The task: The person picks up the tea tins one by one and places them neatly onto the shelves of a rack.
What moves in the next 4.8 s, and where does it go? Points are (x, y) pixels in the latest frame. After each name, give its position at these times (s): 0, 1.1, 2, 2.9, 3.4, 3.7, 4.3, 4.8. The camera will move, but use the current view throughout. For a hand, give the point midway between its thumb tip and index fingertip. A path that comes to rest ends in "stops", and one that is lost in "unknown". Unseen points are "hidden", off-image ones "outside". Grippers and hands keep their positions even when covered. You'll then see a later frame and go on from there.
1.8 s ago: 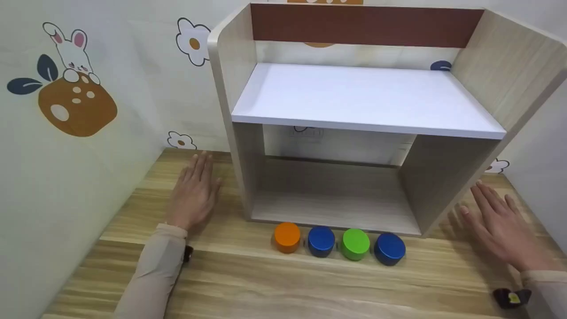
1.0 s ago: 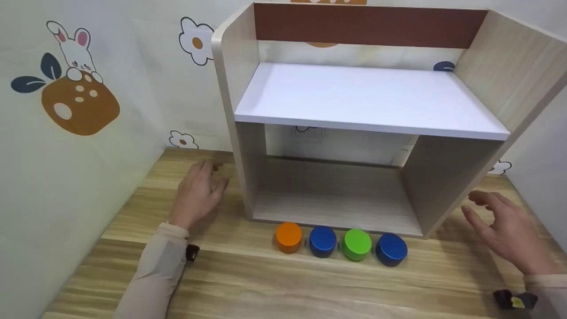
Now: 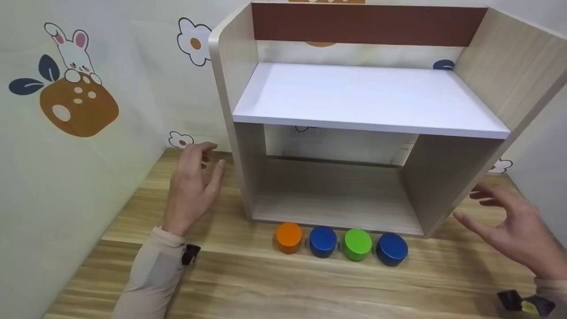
left hand: (216, 156) (223, 156) (244, 168) (286, 203) (292, 222) (291, 229) (291, 238) (291, 241)
right hand: (457, 202) (444, 208) stops

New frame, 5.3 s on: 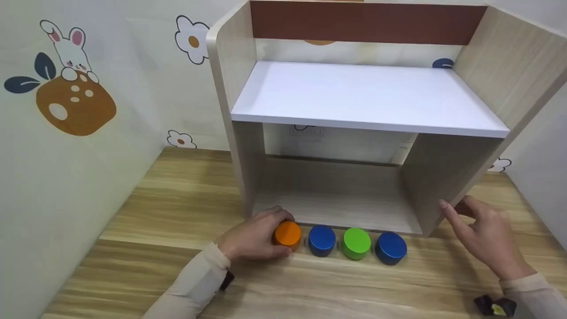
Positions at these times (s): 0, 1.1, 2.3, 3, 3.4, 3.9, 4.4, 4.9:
orange tea tin: (287, 236) (282, 219) (284, 196) stops
left hand: (289, 240) (284, 224) (284, 199) (281, 193) stops

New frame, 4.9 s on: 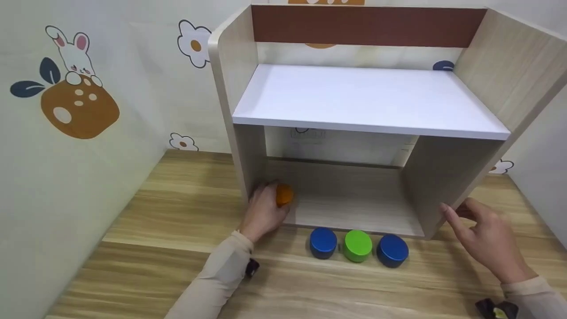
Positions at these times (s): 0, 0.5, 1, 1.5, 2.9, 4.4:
left hand: (282, 196) (283, 197) (283, 198) (284, 198) (299, 196) (326, 245)

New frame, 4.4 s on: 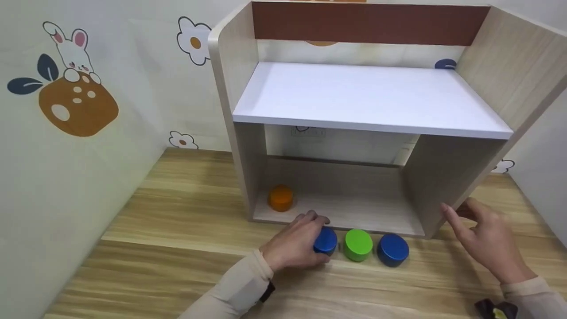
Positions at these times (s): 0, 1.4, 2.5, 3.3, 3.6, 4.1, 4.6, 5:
blue tea tin: (324, 241) (324, 228) (326, 208) (324, 202) stops
left hand: (326, 244) (324, 232) (325, 212) (323, 205) stops

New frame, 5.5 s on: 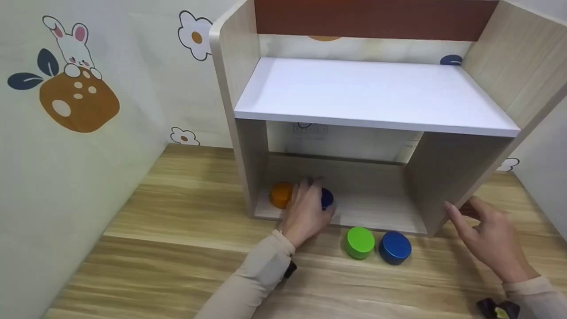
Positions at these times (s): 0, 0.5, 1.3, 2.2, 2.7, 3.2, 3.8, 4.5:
green tea tin: (360, 242) (360, 242) (360, 242) (361, 242) (362, 242) (363, 241) (362, 230) (365, 213)
left hand: (326, 196) (347, 208) (370, 244) (362, 247) (360, 248) (360, 246) (361, 234) (364, 218)

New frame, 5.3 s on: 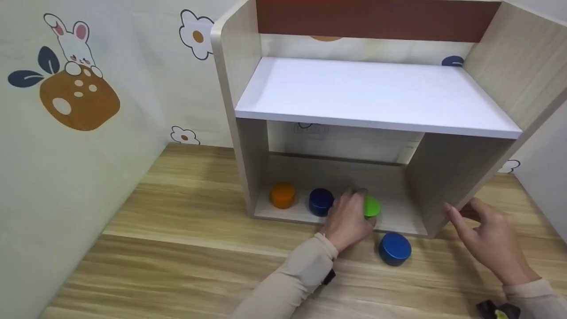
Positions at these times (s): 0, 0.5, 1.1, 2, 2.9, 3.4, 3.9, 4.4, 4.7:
left hand: (368, 215) (366, 214) (363, 215) (365, 209) (386, 214) (402, 238) (399, 247) (397, 253) (395, 254)

